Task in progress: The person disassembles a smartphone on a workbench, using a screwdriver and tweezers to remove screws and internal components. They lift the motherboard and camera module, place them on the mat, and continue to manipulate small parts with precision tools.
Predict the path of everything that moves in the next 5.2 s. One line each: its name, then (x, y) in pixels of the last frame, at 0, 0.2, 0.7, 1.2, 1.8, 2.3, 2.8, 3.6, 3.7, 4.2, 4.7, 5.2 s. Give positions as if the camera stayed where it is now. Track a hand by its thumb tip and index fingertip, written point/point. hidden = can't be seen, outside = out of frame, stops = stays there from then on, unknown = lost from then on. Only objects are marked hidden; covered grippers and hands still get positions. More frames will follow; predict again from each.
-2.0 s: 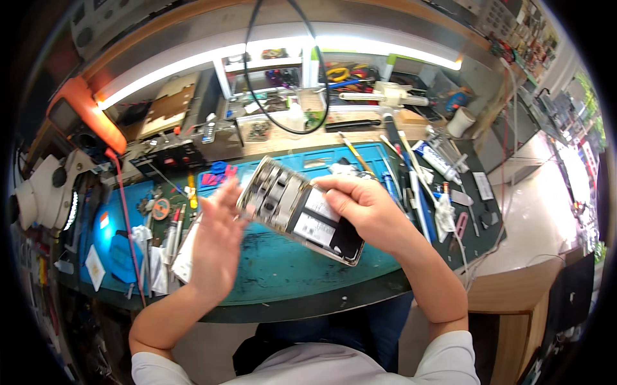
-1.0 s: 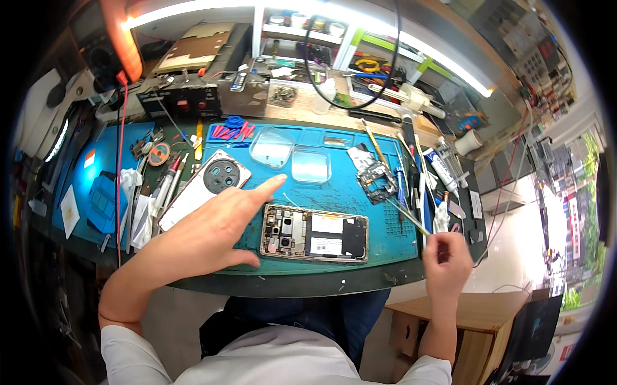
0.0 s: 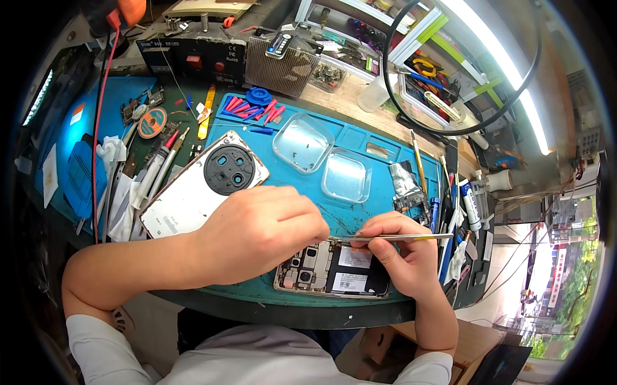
left hand: (306, 244)/(314, 236) (299, 251)/(310, 244) (288, 241)/(318, 228) (290, 245)/(320, 238) (286, 246)/(319, 239) (290, 249)/(310, 238) (290, 250)/(317, 240) (286, 250)/(314, 241) (285, 250)/(314, 241) (292, 251)/(317, 238) (299, 242)/(307, 231) (297, 238)/(307, 229)
right hand: (369, 242)/(364, 234) (366, 246)/(363, 237) (363, 250)/(362, 240) (362, 248)/(360, 239) (360, 251)/(358, 240) (359, 250)/(356, 240) stops

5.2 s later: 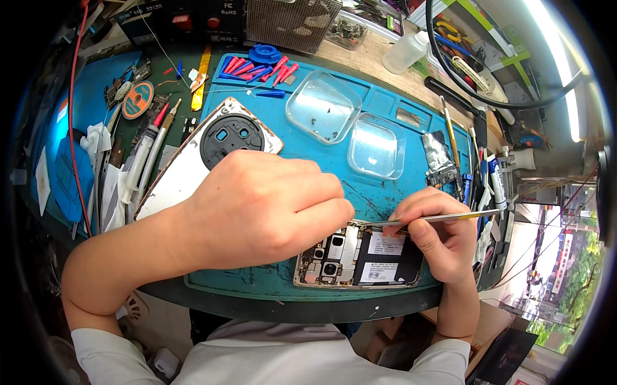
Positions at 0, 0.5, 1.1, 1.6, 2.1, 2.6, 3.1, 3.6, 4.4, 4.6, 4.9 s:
metal tweezers with yellow mark: (438, 218) (436, 223) (434, 232) (427, 235) (410, 237) stops
left hand: (317, 225)/(329, 214) (307, 229)/(323, 221) (306, 228)/(322, 220) (299, 229)/(321, 217) (283, 234)/(317, 214) (282, 233)/(314, 213) (273, 239)/(307, 219) (281, 240)/(316, 218) (275, 240)/(305, 221) stops
right hand: (406, 224)/(399, 221) (402, 229)/(397, 223) (397, 236)/(395, 229) (396, 241)/(396, 228) (364, 239)/(364, 225) stops

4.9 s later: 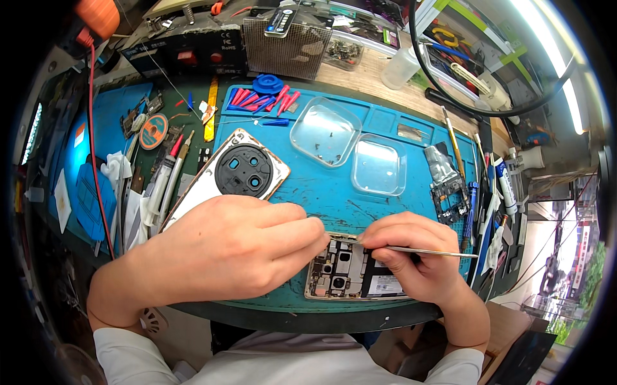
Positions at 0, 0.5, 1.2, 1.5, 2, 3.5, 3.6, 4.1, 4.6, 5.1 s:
metal tweezers with yellow mark: (414, 250) (413, 251) (412, 252) (410, 253) (410, 253) (422, 249) (422, 248) (433, 239) stops
left hand: (284, 258)/(313, 242) (284, 263)/(296, 246) (283, 262)/(310, 243) (286, 261)/(309, 243) (284, 263)/(312, 242) (287, 262)/(330, 242) (288, 262)/(331, 242) (292, 258)/(336, 242) (296, 258)/(345, 242) (297, 258)/(346, 243)

